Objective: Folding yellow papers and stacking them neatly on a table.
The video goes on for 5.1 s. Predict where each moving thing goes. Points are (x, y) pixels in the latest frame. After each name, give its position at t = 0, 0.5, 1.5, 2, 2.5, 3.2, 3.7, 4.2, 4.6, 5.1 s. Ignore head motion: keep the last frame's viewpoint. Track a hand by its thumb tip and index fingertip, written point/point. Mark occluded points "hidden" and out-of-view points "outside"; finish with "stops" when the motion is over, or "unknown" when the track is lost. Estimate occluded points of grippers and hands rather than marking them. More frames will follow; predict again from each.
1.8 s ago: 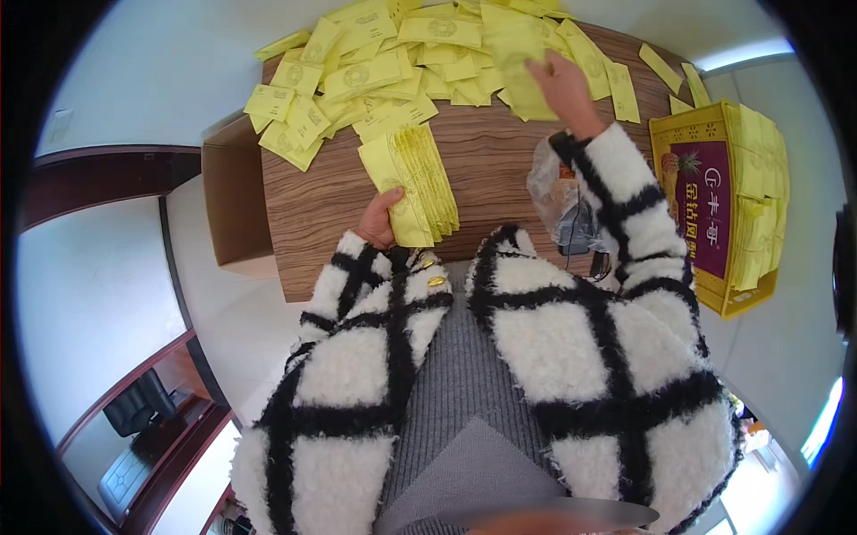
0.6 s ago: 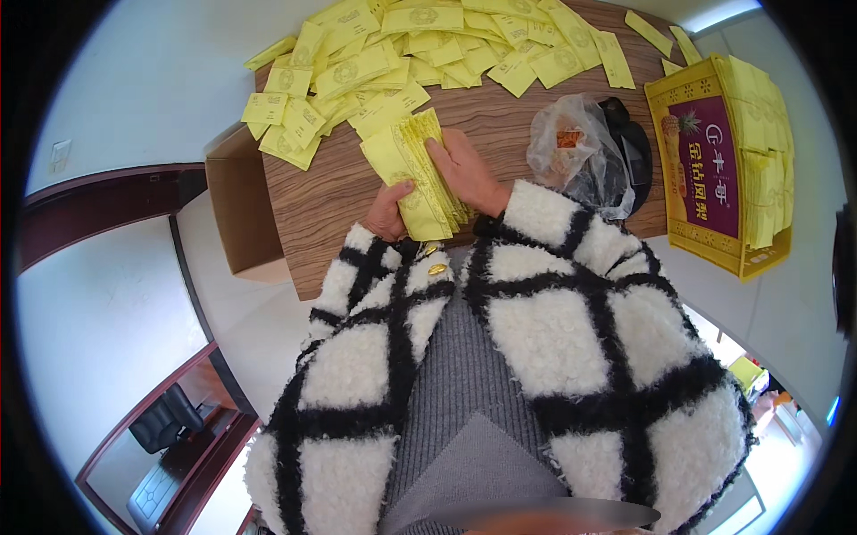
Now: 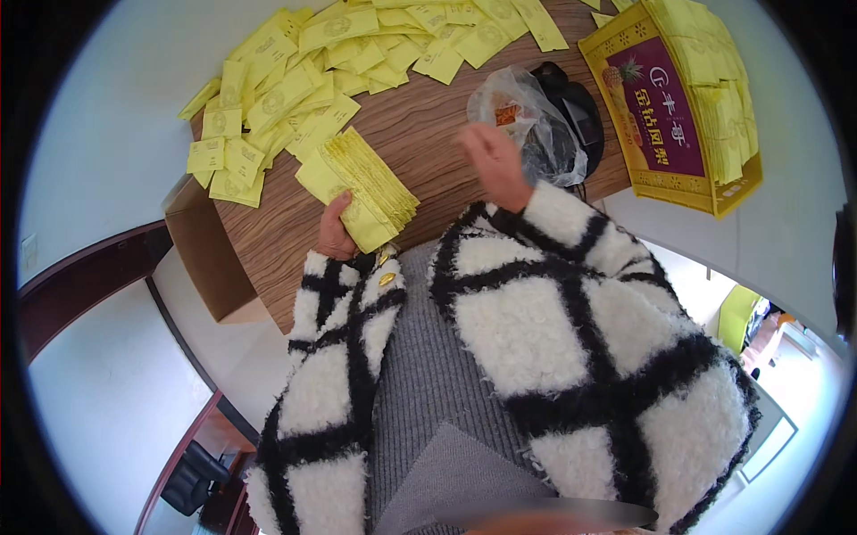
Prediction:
stack of folded yellow papers: (358, 189) (369, 188) (365, 187) (364, 187) (366, 181) (349, 202) (344, 238) (318, 294) (317, 238) (330, 203)
right hand: (464, 139)/(459, 143) (487, 135)/(486, 127) (520, 144)/(523, 142) (537, 132)/(540, 136) (422, 159)/(425, 157) (404, 144)/(406, 157) (378, 226)/(388, 234) (388, 285)/(382, 256) (350, 249)/(312, 179) (351, 219)/(300, 168)

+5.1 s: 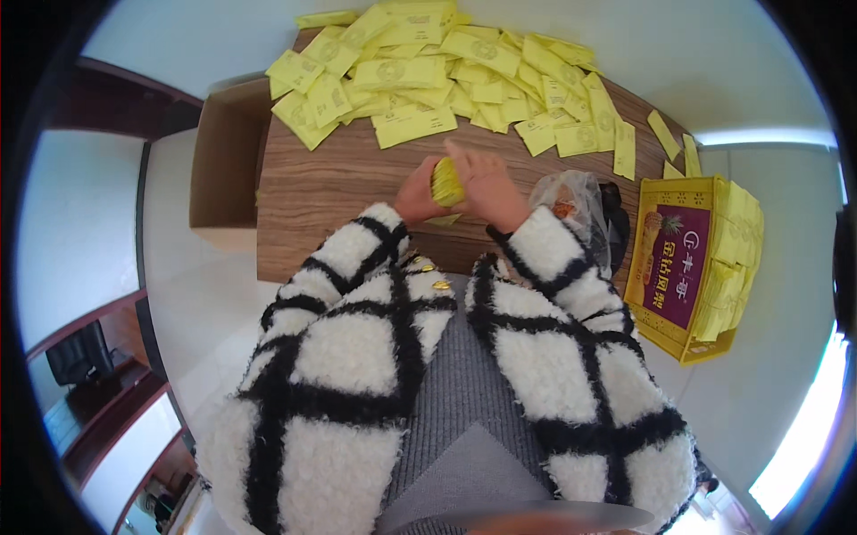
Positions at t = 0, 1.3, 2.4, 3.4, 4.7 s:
stack of folded yellow papers: (447, 185) (433, 194) (495, 199) (453, 195) (467, 199)
left hand: (461, 207)/(447, 163) (440, 211)/(434, 171) (478, 162)/(476, 174) (445, 164)/(456, 151) (481, 211)/(469, 156)
right hand: (455, 207)/(452, 142) (442, 205)/(443, 174) (493, 197)/(496, 165) (457, 195)/(459, 160) (468, 198)/(478, 161)

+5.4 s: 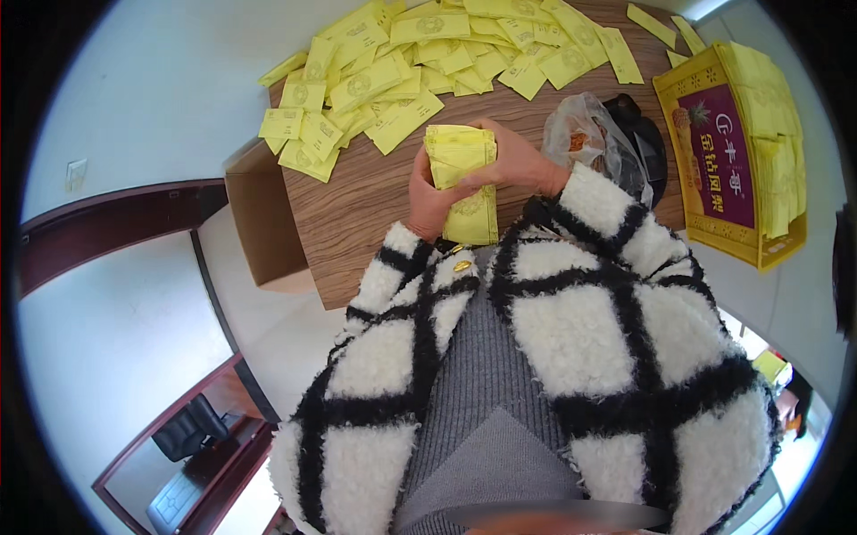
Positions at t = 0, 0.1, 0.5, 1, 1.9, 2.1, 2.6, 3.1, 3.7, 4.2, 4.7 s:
stack of folded yellow papers: (463, 182) (466, 179) (465, 174) (462, 180) (448, 212) (448, 213) (447, 198) (446, 198) (427, 193) (414, 186) (420, 179)
left hand: (479, 186)/(449, 138) (480, 182)/(453, 139) (468, 172)/(448, 137) (465, 176)/(448, 145) (420, 200)/(424, 162) (420, 206)/(428, 167) (450, 215)/(436, 175) (447, 218)/(438, 180) (424, 208)/(427, 179) (432, 207)/(399, 174) (423, 198)/(406, 174)
right hand: (465, 182)/(461, 136) (465, 180)/(466, 131) (464, 186)/(450, 140) (462, 188)/(452, 153) (461, 223)/(432, 198) (458, 226)/(429, 197) (444, 207)/(432, 177) (439, 204)/(480, 129) (451, 197)/(454, 146) (423, 239)/(405, 204) (411, 222)/(395, 197)

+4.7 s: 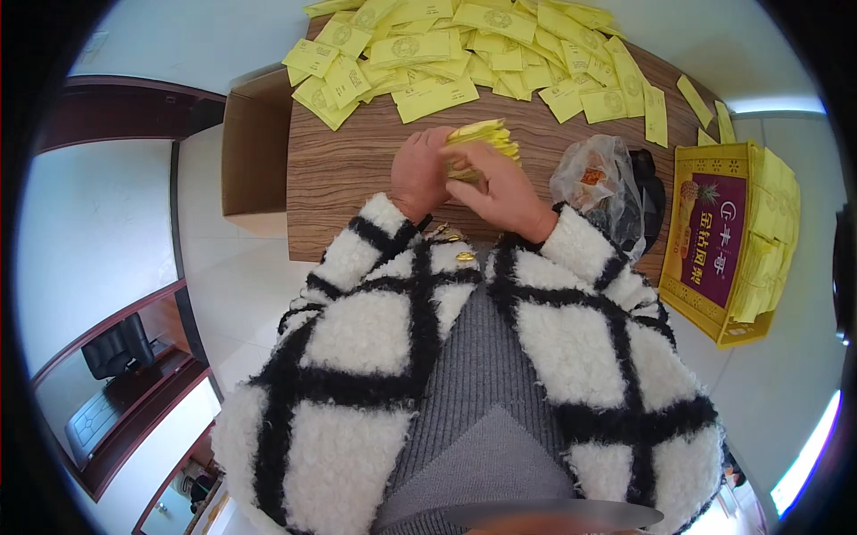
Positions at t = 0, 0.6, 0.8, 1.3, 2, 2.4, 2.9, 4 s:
stack of folded yellow papers: (475, 147) (466, 149) (467, 160) (452, 159) (458, 159) (457, 160) (463, 166) (461, 155)
left hand: (464, 167)/(458, 137) (458, 159)/(451, 134) (449, 177)/(455, 137) (443, 174)/(438, 143) (444, 175)/(436, 148) (452, 177)/(444, 145) (449, 168)/(438, 147) (455, 181)/(448, 143)
right hand: (456, 185)/(448, 154) (483, 171)/(482, 156) (494, 167)/(493, 142) (471, 171)/(463, 137) (484, 173)/(472, 134) (473, 171)/(465, 138) (480, 155)/(489, 122) (459, 171)/(470, 125)

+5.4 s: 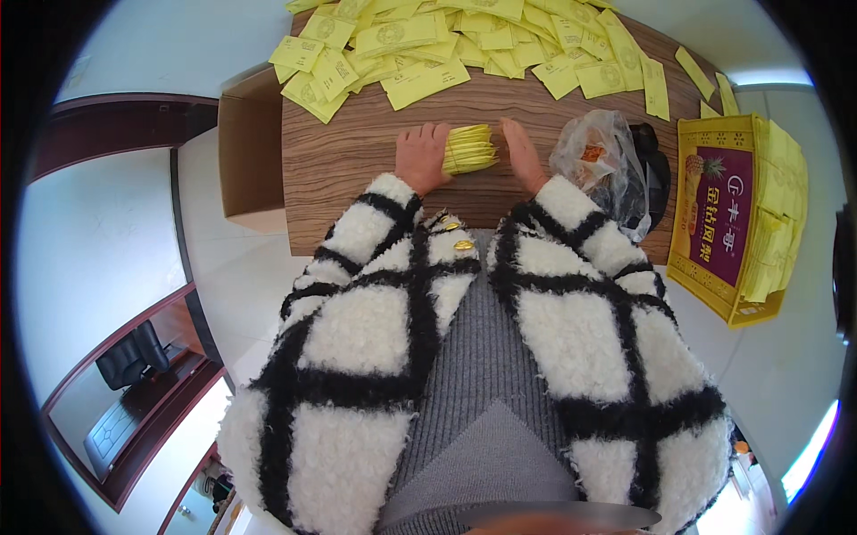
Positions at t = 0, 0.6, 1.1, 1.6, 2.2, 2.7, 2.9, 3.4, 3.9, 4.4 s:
stack of folded yellow papers: (462, 148) (461, 148) (451, 136) (479, 116) (606, 98) (806, 195) (828, 224) (805, 220) (798, 215) (792, 209)
left hand: (449, 169)/(445, 130) (453, 163)/(445, 135) (458, 146)/(452, 129) (468, 110)/(489, 112) (631, 105)/(617, 100) (726, 197)/(712, 174) (699, 175)/(687, 160) (649, 150)/(639, 143) (643, 155)/(633, 147) (631, 158)/(623, 150)
right hand: (506, 123)/(500, 119) (506, 118)/(497, 115) (513, 117)/(503, 125) (490, 115)/(505, 90) (612, 115)/(634, 76) (812, 204)/(814, 189) unknown

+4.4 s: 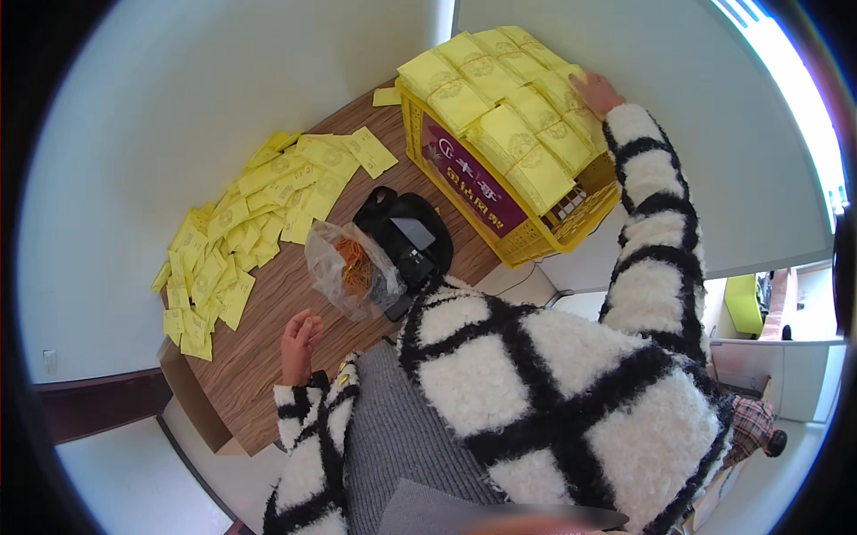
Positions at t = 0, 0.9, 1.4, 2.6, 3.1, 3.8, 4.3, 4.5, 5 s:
folded yellow paper: hidden hidden hidden (273, 308) (251, 361) (256, 353) (264, 338) stops
folded yellow paper: hidden hidden hidden (300, 269) (289, 300) stops
folded yellow paper with round emblem: hidden hidden hidden (253, 300) (253, 300) (253, 300) (252, 295) (244, 312) (297, 362)
left hand: (307, 317)/(308, 309) (264, 353)/(265, 347) (262, 360)/(250, 355) (267, 384)/(254, 381) (269, 388)/(256, 375) (254, 370)/(251, 369) (248, 321)/(250, 328) (232, 336)/(234, 339) (263, 382)/(262, 378)
right hand: (573, 82)/(588, 65) (392, 162)/(402, 149) (304, 228)/(314, 212) (247, 308)/(262, 295) (259, 379)/(268, 361) (320, 383)/(336, 376) (321, 382)/(338, 364) (317, 382)/(332, 371) (320, 384)/(337, 380)

